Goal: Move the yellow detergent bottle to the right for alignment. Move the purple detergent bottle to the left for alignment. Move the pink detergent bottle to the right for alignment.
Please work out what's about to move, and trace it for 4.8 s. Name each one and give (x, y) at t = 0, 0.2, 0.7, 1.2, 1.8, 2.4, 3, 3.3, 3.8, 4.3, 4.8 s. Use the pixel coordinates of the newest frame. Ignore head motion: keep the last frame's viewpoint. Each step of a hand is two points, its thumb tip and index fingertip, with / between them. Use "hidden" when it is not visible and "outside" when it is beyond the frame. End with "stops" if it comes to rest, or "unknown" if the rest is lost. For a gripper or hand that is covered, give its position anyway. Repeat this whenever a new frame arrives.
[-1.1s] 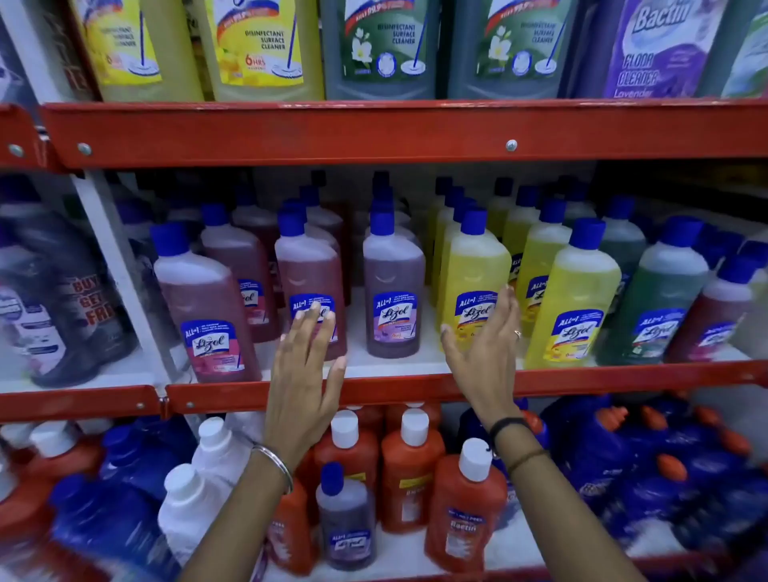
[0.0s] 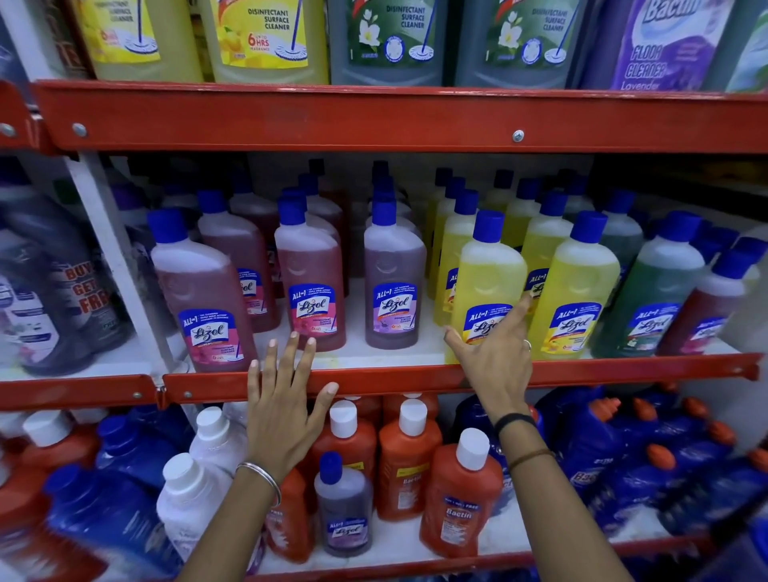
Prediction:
purple Lizol bottle with blue cap: (394, 277) (394, 277) (403, 279) (398, 287) (395, 292) stops
pink Lizol bottle with blue cap: (311, 277) (311, 277) (311, 277) (311, 277) (311, 277) (314, 275) (309, 290) (309, 293) (295, 294) stops
left hand: (332, 379)/(310, 342) (328, 382)/(308, 345) (335, 392)/(316, 351) (329, 388)/(308, 345) (297, 400)/(277, 357) (274, 408)/(252, 368) (275, 409)/(252, 366) (255, 390)/(257, 353) (238, 346)/(266, 310) (270, 348)/(268, 318) (358, 332)/(359, 305)
right hand: (448, 327)/(532, 291) (446, 332)/(522, 311) (359, 315)/(428, 298) (360, 326)/(425, 310) (352, 346)/(415, 326) (279, 316)/(351, 290) (272, 336)/(347, 306) (270, 344)/(345, 314) (325, 331)/(323, 311) (381, 338)/(375, 314) (441, 333)/(425, 312)

